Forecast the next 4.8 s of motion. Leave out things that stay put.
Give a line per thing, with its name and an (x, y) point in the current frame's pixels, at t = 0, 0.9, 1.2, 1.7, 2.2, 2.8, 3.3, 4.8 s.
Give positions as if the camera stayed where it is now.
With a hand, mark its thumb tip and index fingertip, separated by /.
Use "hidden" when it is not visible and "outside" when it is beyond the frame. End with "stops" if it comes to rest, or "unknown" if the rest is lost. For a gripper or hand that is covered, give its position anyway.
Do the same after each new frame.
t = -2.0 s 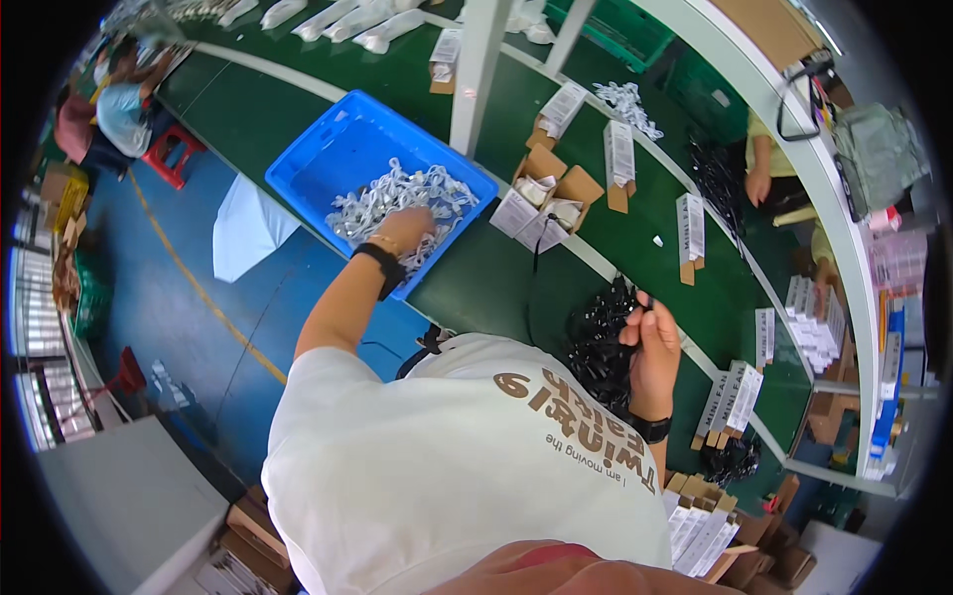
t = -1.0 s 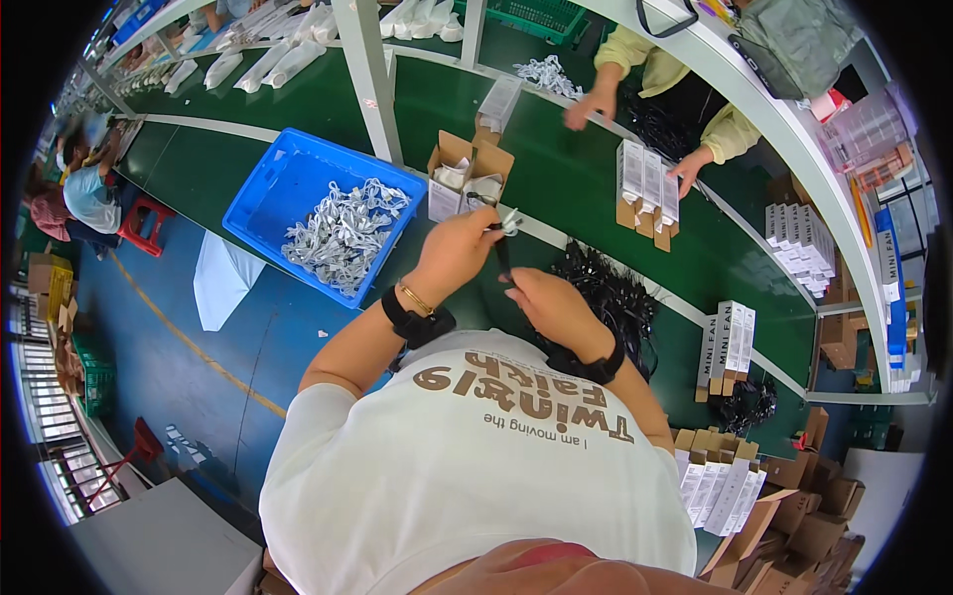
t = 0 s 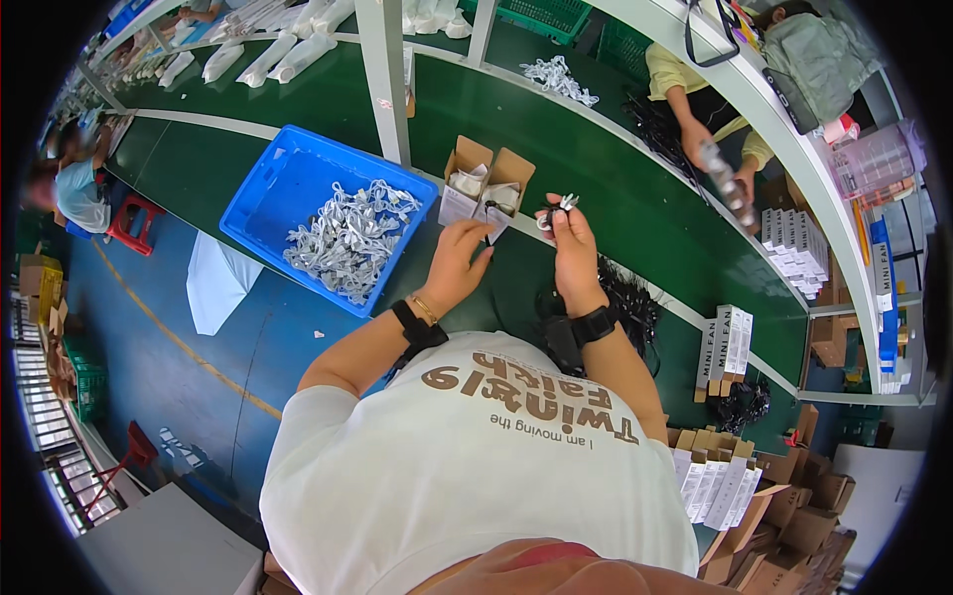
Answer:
white mini fan box: (503, 190) (503, 190) (500, 198) (534, 235) (536, 244) (533, 244) (535, 247) (725, 461)
coiled white cable: (560, 210) (517, 213) (504, 214) (537, 250) hidden hidden hidden hidden
black lanyard: (552, 216) (506, 205) (506, 214) (544, 253) hidden hidden hidden hidden
thin black strap: (490, 275) (456, 275) (448, 266) (438, 252) stops
left hand: (497, 246)/(503, 233) (458, 230)/(473, 240) (475, 269)/(478, 239) (524, 263)/(529, 208) (525, 278)/(528, 224) (522, 278)/(525, 225) (521, 280)/(526, 229) (472, 310)/(476, 305)
right hand: (555, 213)/(548, 198) (515, 209)/(511, 201) (520, 221)/(509, 213) (549, 262)/(542, 247) (529, 268)/(532, 262) (540, 257)/(533, 235) (530, 271)/(523, 252) (721, 438)/(741, 433)

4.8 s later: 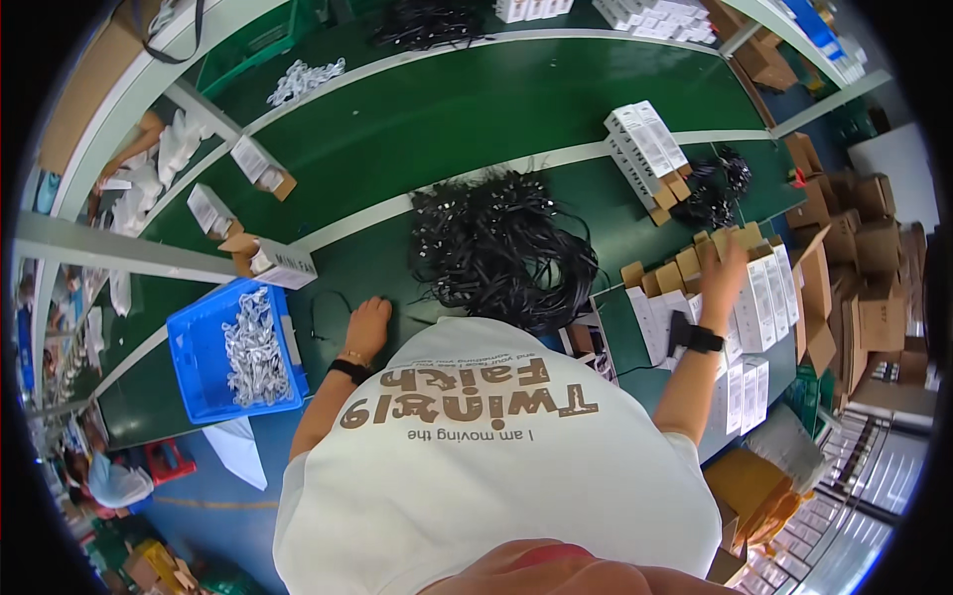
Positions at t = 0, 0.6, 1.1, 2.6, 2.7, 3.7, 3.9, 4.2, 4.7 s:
coiled white cable: hidden hidden hidden hidden hidden (269, 281) (304, 274) (330, 298) (323, 301)
black lanyard: hidden hidden (388, 209) (305, 296) (305, 288) (320, 264) (301, 284) (330, 309) (316, 309)
left hand: (384, 320)/(384, 313) (347, 251)/(344, 252) (335, 193)/(335, 187) (300, 297)/(307, 296) (296, 300)/(303, 300) (270, 301)/(270, 293) (299, 297)/(293, 284) (314, 304)/(311, 299) (313, 321)/(313, 322)
right hand: (707, 248)/(725, 227) (538, 261)/(539, 224) (467, 251)/(443, 224) (298, 286)/(301, 282) (298, 271)/(298, 274) (324, 263)/(322, 262) (309, 283)/(308, 281) (334, 300)/(327, 297) (324, 303)/(324, 296)

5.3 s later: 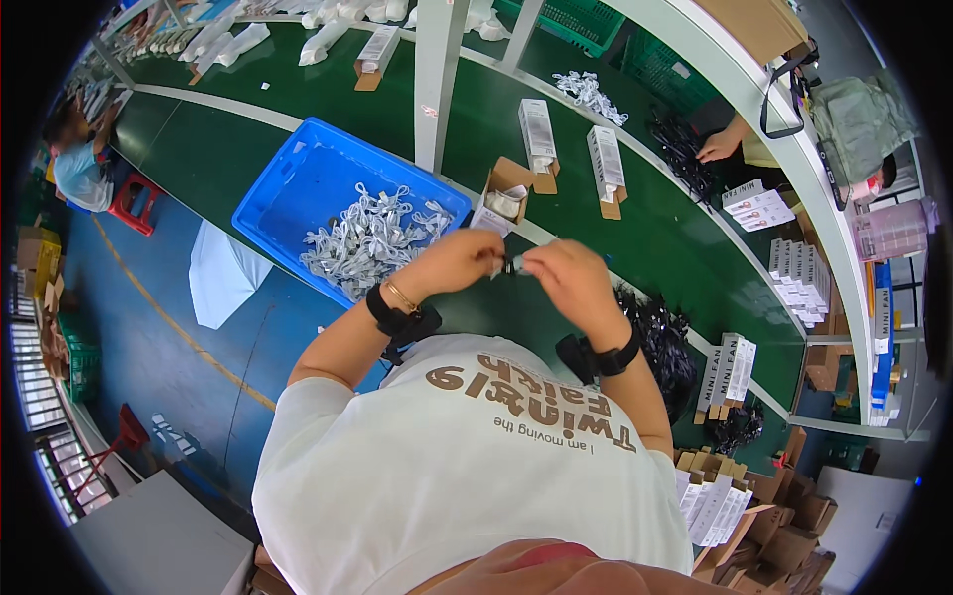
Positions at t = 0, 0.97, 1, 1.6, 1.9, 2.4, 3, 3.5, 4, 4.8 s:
white mini fan box: (502, 198) (517, 216) (519, 217) (534, 244) (534, 254) (550, 272) (716, 410) (712, 483) hidden hidden
white mini fan box: (606, 168) (606, 168) (606, 168) (606, 168) (606, 168) (606, 168) (606, 168) (606, 168) (728, 227) (646, 223)
white mini fan box: (538, 143) (538, 143) (538, 143) (538, 143) (538, 143) (538, 143) (538, 143) (602, 176) (643, 209) (591, 183)
coiled white cable: (511, 265) (524, 215) (526, 216) hidden hidden hidden hidden hidden hidden hidden
black lanyard: (506, 265) (518, 221) (520, 222) hidden hidden hidden hidden hidden hidden hidden
left hand: (503, 263)/(503, 260) (510, 241)/(516, 191) (511, 243)/(518, 193) (522, 275)/(523, 227) (521, 283)/(522, 235) (531, 288)/(545, 252) (637, 292)/(643, 282) (605, 209)/(609, 208) (648, 241)/(648, 241) (598, 179)/(587, 177)
right hand: (532, 262)/(532, 254) (527, 229)/(529, 218) (530, 229)/(533, 217) (538, 252)/(536, 244) (547, 280)/(543, 261) (564, 297)/(563, 267) (690, 436)/(731, 428) (710, 469)/(730, 465) (690, 414)/(697, 404) (676, 352)/(683, 347)

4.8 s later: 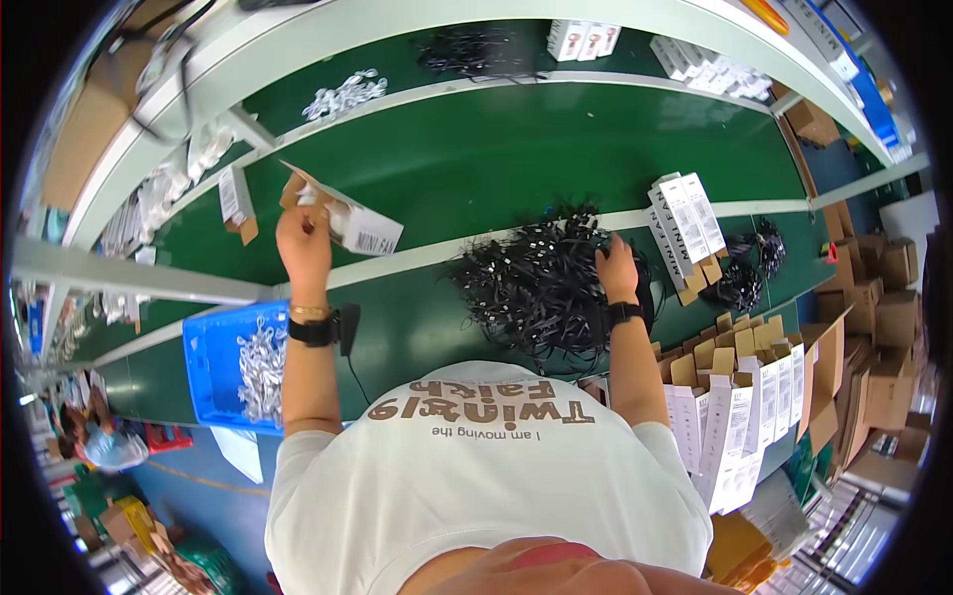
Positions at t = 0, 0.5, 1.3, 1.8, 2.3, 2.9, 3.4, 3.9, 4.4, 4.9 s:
white mini fan box: (357, 223) (352, 274) (334, 281) stops
white mini fan box: (331, 213) (310, 272) stops
coiled white cable: hidden hidden hidden hidden hidden hidden (327, 338) (394, 372) (329, 335) (327, 290)
black lanyard: hidden (589, 218) (397, 314) (312, 386) (276, 354) (378, 339) (350, 369) (371, 354) (337, 351) (326, 299)
left hand: (324, 209)/(317, 217) (331, 279)/(319, 273) (412, 405)/(414, 384) (243, 424)/(237, 401) (244, 358)/(246, 353) (291, 343)/(291, 341) (310, 359)/(311, 350) (368, 373)/(363, 366) (334, 358)/(329, 354) (319, 310)/(318, 304)
right hand: (603, 248)/(608, 237) (588, 211)/(583, 206) (401, 289)/(356, 270) (371, 354)/(362, 339) (275, 342)/(292, 344) (370, 321)/(366, 309) (342, 334)/(340, 329) (362, 332)/(355, 326) (362, 370)/(362, 363) (331, 311)/(323, 286)

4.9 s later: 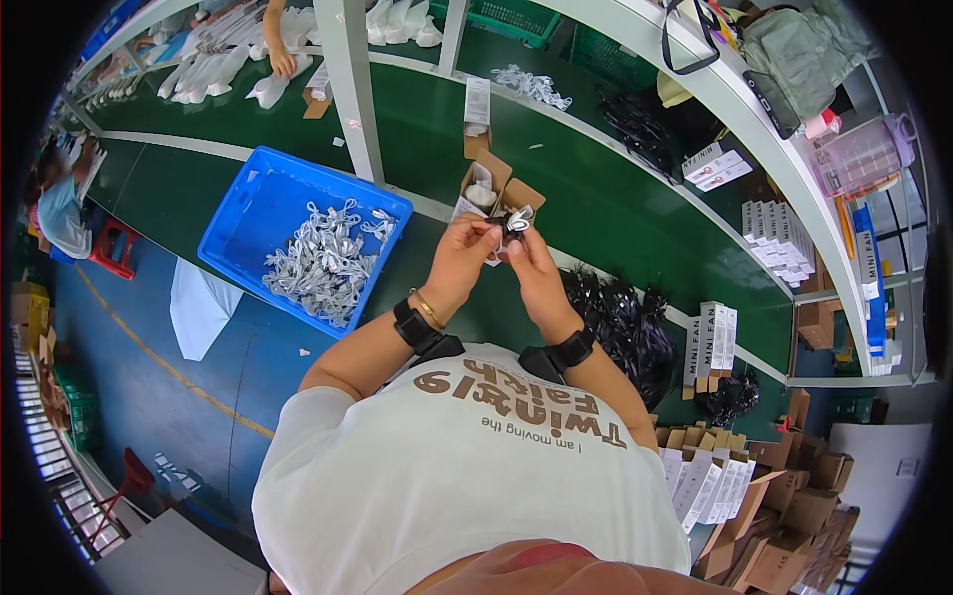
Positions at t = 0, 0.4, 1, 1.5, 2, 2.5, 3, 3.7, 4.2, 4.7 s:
white mini fan box: (515, 213) (511, 231) (532, 264) (532, 272) (537, 276) (558, 258) (683, 456) hidden hidden hidden
black lanyard: hidden hidden hidden hidden hidden hidden hidden hidden (666, 327) (721, 287)
left hand: (495, 231)/(492, 226) (494, 265)/(491, 231) (517, 293)/(521, 246) (519, 298)/(519, 251) (519, 301)/(527, 256) (543, 283)/(544, 244) (553, 292)/(561, 274) (518, 297)/(521, 284) (462, 275)/(465, 261) (685, 307)/(706, 286)
right hand: (512, 240)/(510, 216) (519, 244)/(520, 229) (534, 279)/(538, 271) (523, 313)/(525, 288) (533, 297)/(536, 270) (545, 310)/(599, 272) (663, 475)/(700, 461) (669, 419)/(679, 409) (671, 324)/(666, 324) (786, 276)/(775, 257)

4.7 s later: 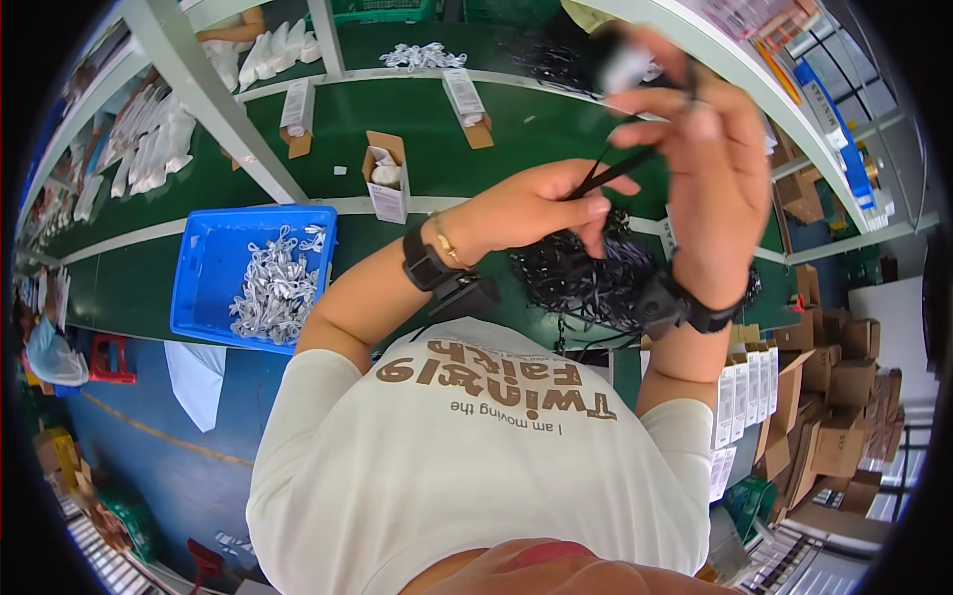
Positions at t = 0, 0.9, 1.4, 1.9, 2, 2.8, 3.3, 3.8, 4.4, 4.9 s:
white mini fan box: (387, 177) (387, 177) (387, 177) (387, 177) (387, 177) (387, 177) (387, 177) (392, 175) (415, 196) (425, 216)
coiled white cable: hidden hidden hidden (388, 237) (403, 238) (437, 258) (399, 215) (403, 169) hidden hidden
black lanyard: (625, 161) (439, 264) (467, 254) (421, 267) (434, 268) (422, 255) (390, 217) (399, 176) (418, 198) hidden
left hand: (604, 201)/(625, 172) (362, 248)/(366, 253) (272, 249)/(269, 235) (385, 247)/(379, 229) (399, 250)/(393, 233) (424, 258)/(419, 250) (386, 228)/(385, 218) (393, 194)/(367, 162) (423, 225)/(407, 175) (431, 243)/(411, 194)
right hand: (688, 110)/(660, 94) (445, 204)/(440, 228) (464, 241)/(455, 243) (397, 234)/(391, 233) (411, 238)/(404, 241) (425, 244)/(423, 238) (390, 201)/(382, 192) (406, 181)/(403, 158) (422, 204)/(421, 194) (434, 235)/(426, 229)

